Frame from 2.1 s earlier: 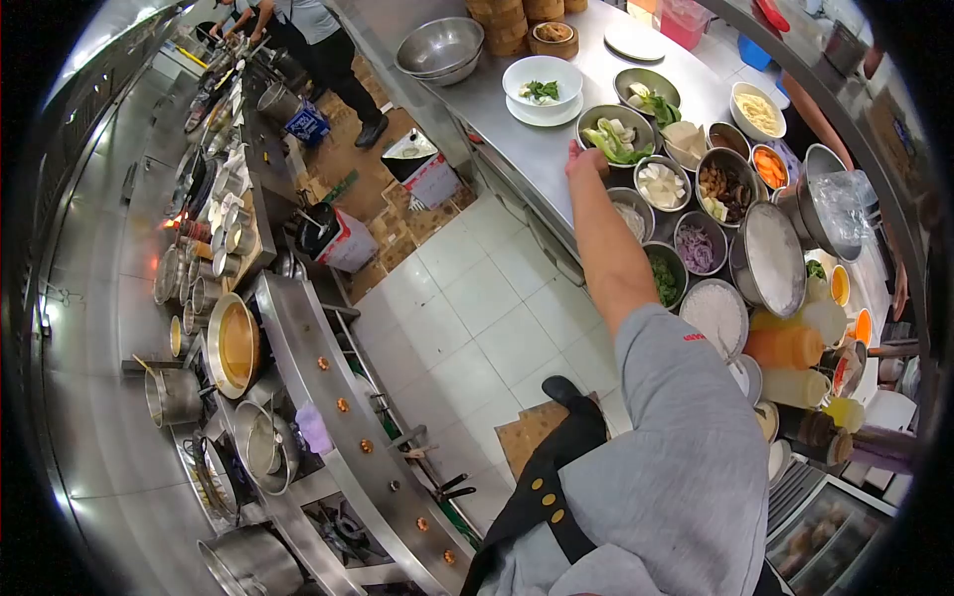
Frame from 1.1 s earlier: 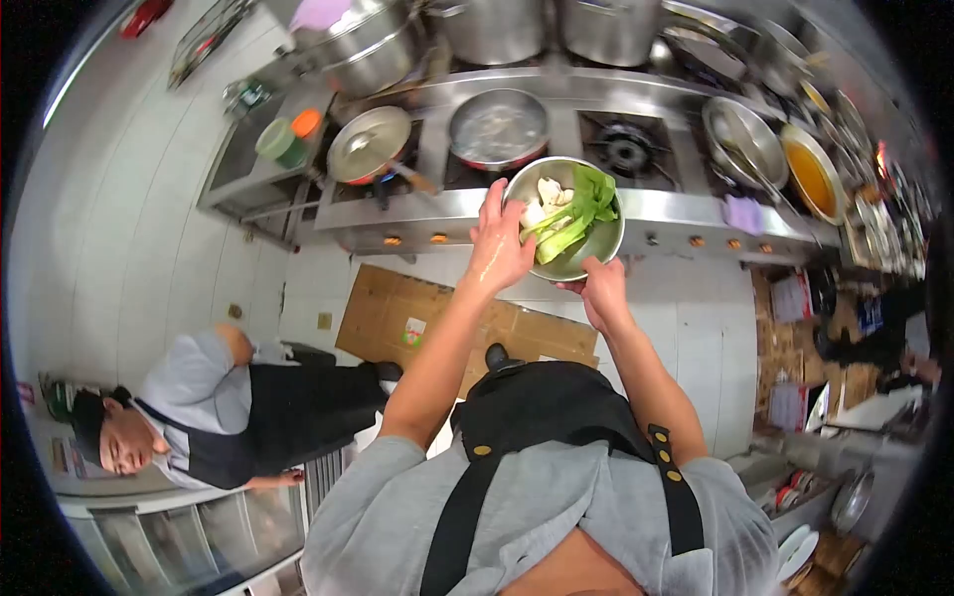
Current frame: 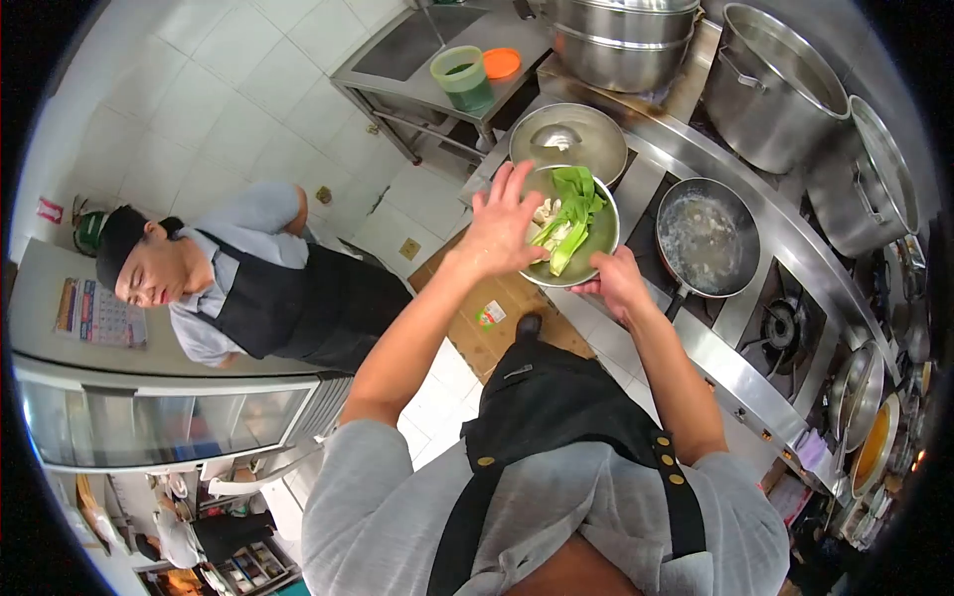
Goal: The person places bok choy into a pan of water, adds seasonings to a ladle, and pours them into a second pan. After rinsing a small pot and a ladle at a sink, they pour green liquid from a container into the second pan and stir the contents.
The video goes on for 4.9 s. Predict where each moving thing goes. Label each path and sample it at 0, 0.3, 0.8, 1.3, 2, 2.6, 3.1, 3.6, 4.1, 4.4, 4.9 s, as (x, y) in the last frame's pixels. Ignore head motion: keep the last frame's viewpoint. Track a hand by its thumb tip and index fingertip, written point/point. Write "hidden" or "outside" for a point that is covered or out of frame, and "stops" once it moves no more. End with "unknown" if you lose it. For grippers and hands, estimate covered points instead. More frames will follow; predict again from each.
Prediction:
steel mixing bowl: (563, 223) (605, 172) (612, 138) (603, 145) (585, 101) (694, 257) outside hidden hidden hidden hidden
bok choy and white vegetable pieces: (568, 219) (613, 174) (620, 142) (587, 148) (562, 162) stops
long steel ladle with wooden grip: (556, 140) (556, 140) (556, 140) (574, 216) (515, 186) (541, 185) (522, 222) stops
left hand: (536, 237)/(540, 195) (525, 218)/(509, 203) (552, 234)/(537, 227) (566, 228)/(559, 225) (480, 216)/(478, 213) (505, 215)/(504, 211) outside outside (679, 491)/(675, 480) (670, 534)/(664, 524) (571, 277)/(552, 252)
right hand: (589, 254)/(578, 247) (617, 195)/(610, 189) (614, 138)/(629, 141) (603, 140)/(610, 116) (602, 118)/(602, 82) (688, 293)/(705, 291) outside unknown

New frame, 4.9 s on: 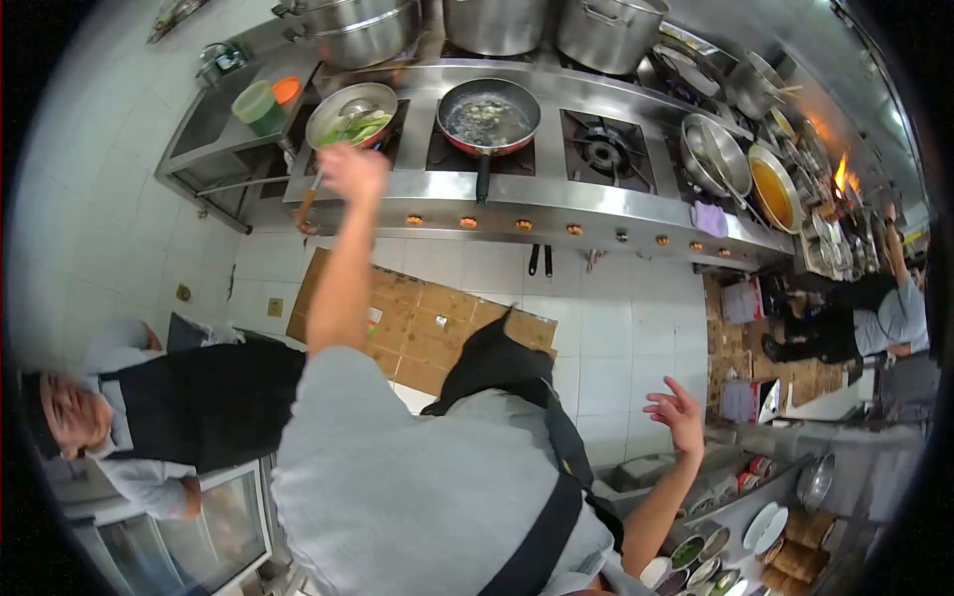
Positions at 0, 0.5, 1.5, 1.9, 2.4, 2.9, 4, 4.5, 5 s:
long steel ladle with wooden grip: (325, 161) (328, 152) (534, 533) (516, 588) (508, 587) outside outside (588, 558) (603, 508)
left hand: (374, 158)/(351, 147) (317, 188)/(311, 188) (479, 495)/(486, 485) (486, 563)/(494, 554) (512, 562)/(521, 553) (524, 574)/(533, 565) outside/(530, 588) (561, 534)/(562, 525) (576, 487)/(578, 477)
right hand: (662, 400)/(667, 378) (516, 418)/(523, 404) outside outside outside outside outside outside outside

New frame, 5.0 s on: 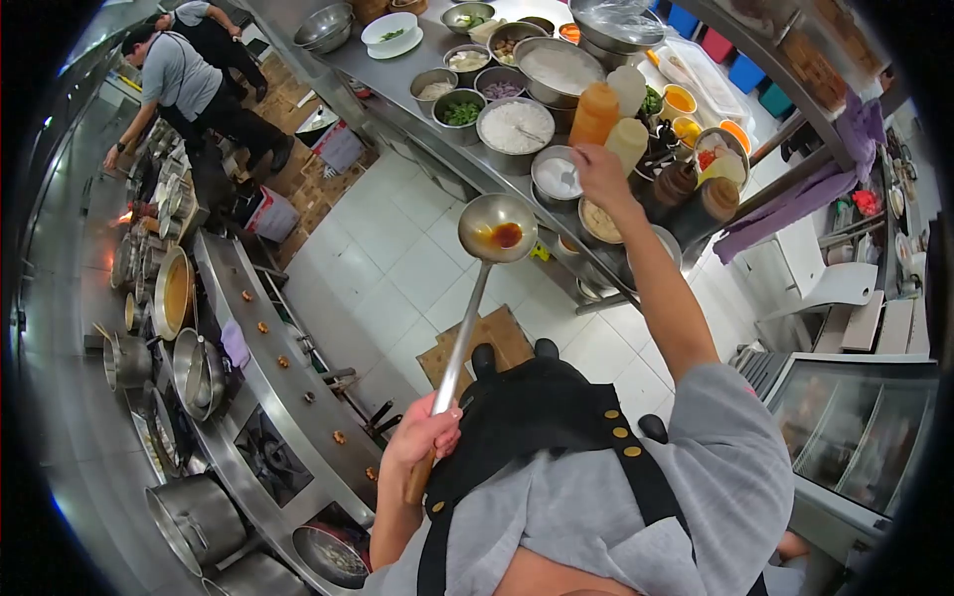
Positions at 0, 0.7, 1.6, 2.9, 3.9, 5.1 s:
long steel ladle with wooden grip: (467, 325) (481, 317) (487, 314) (508, 332) (524, 331) (541, 332)
small metal spoon: (572, 170) (594, 186) (591, 189) (658, 242) (673, 254) (681, 278)
left hand: (460, 407)/(452, 412) (468, 388)/(460, 394) (476, 379)/(470, 385) (482, 407)/(473, 412) (495, 401)/(485, 404) (494, 408)/(483, 408)
right hand: (571, 154)/(574, 148) (628, 183)/(620, 183) (634, 189)/(623, 190) (678, 243)/(670, 240) (698, 273)/(694, 269) (721, 297)/(713, 295)

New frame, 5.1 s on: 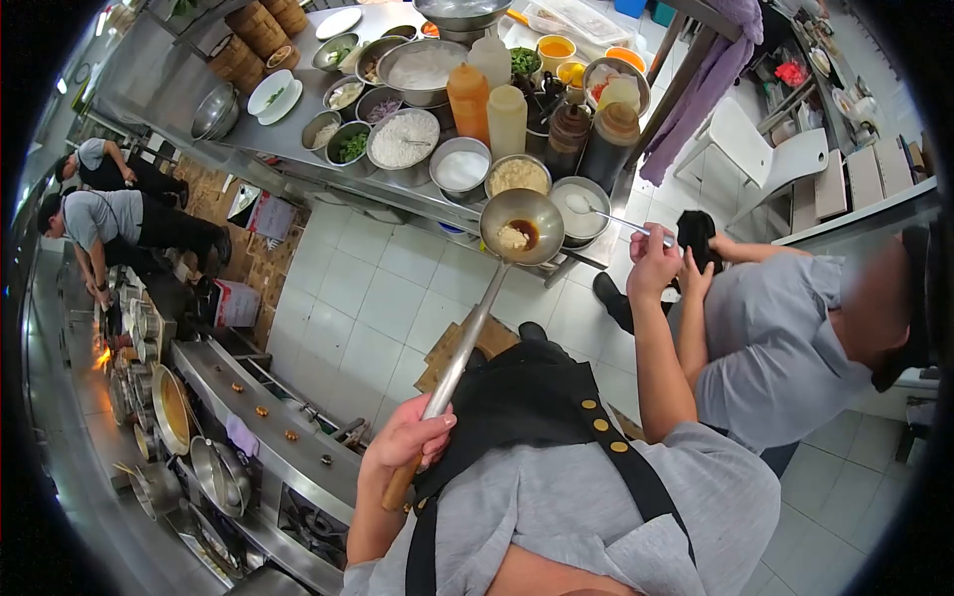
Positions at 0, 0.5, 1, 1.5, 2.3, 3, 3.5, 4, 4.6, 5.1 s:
long steel ladle with wooden grip: (473, 328) (447, 369) outside outside outside outside outside outside outside outside
small metal spoon: (611, 218) (484, 158) hidden hidden hidden hidden hidden hidden hidden hidden
left hand: (454, 415)/(445, 418) (446, 453)/(444, 458) outside outside outside outside outside outside outside outside
right hand: (657, 221)/(648, 221) (503, 151)/(499, 149) (424, 345)/(401, 334) (517, 493)/(504, 497) (512, 486)/(503, 487) (531, 552)/(536, 552) (527, 527)/(521, 525) (533, 456)/(526, 454) (547, 539)/(539, 546) (549, 534)/(544, 543)

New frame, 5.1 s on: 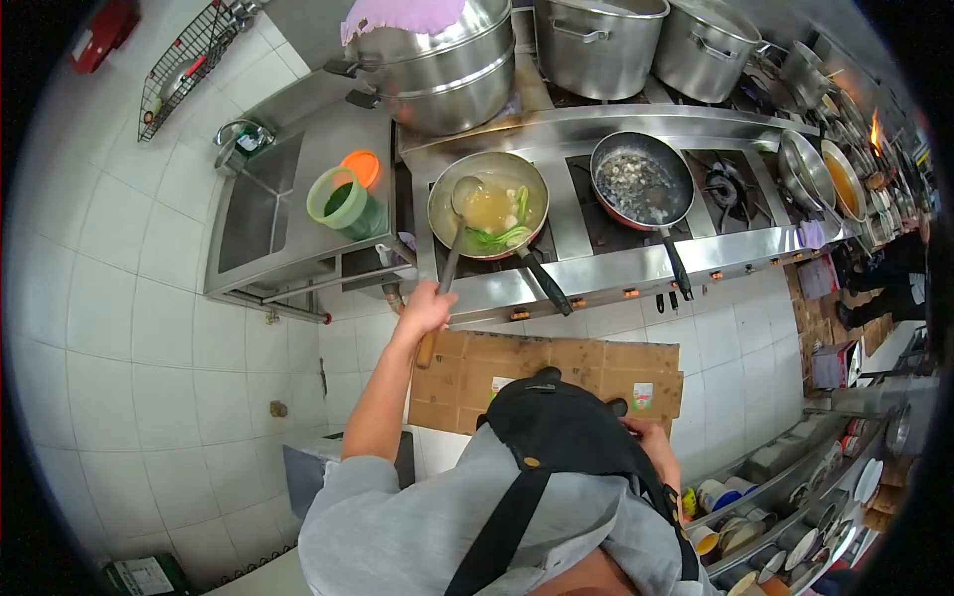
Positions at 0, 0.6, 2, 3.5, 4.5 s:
long steel ladle with wooden grip: (452, 259) (438, 253) (733, 499) (349, 355) (251, 193)
small steel pot with white contents: hidden hidden (682, 530) (415, 409) (208, 263)
left hand: (454, 292)/(446, 298) (429, 316)/(416, 305) (678, 546)/(675, 540) (396, 424)/(398, 422) (199, 280)/(205, 280)
right hand: (629, 433)/(620, 415) (584, 394)/(575, 374) (712, 546)/(723, 534) (373, 442)/(363, 411) (244, 196)/(247, 196)

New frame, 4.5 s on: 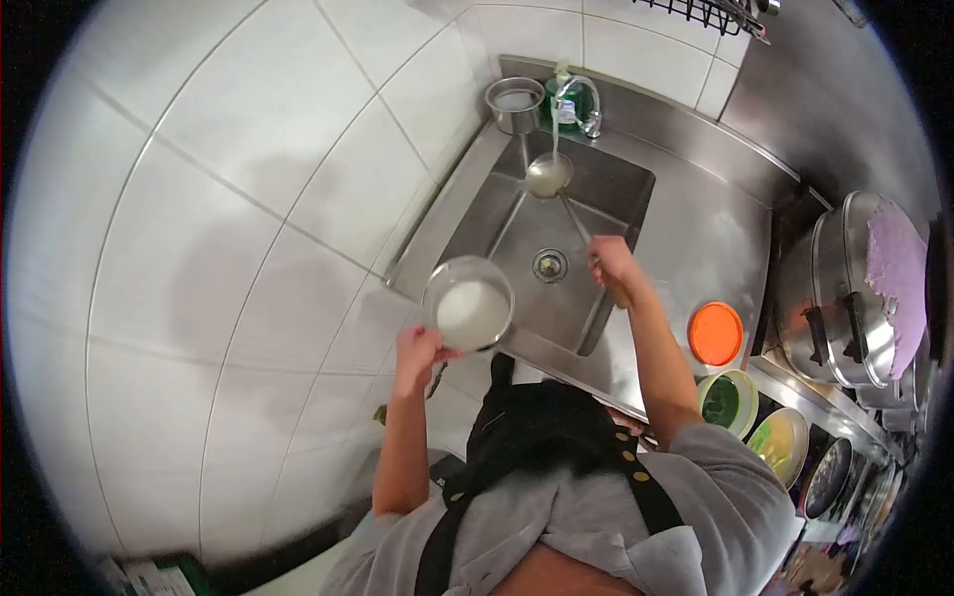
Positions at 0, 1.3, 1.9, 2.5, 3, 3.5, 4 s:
long steel ladle with wooden grip: (577, 223) (649, 213) stops
small steel pot with white contents: (468, 304) (553, 175) (543, 186) (547, 232) (544, 230) (540, 229) (536, 227)
left hand: (440, 327)/(446, 327) (531, 175)/(536, 179) (526, 177)/(529, 182) (520, 229)/(521, 229) unknown
right hand: (591, 248)/(591, 248) (568, 133)/(564, 124) (585, 135)/(589, 118) (617, 492)/(613, 493) unknown

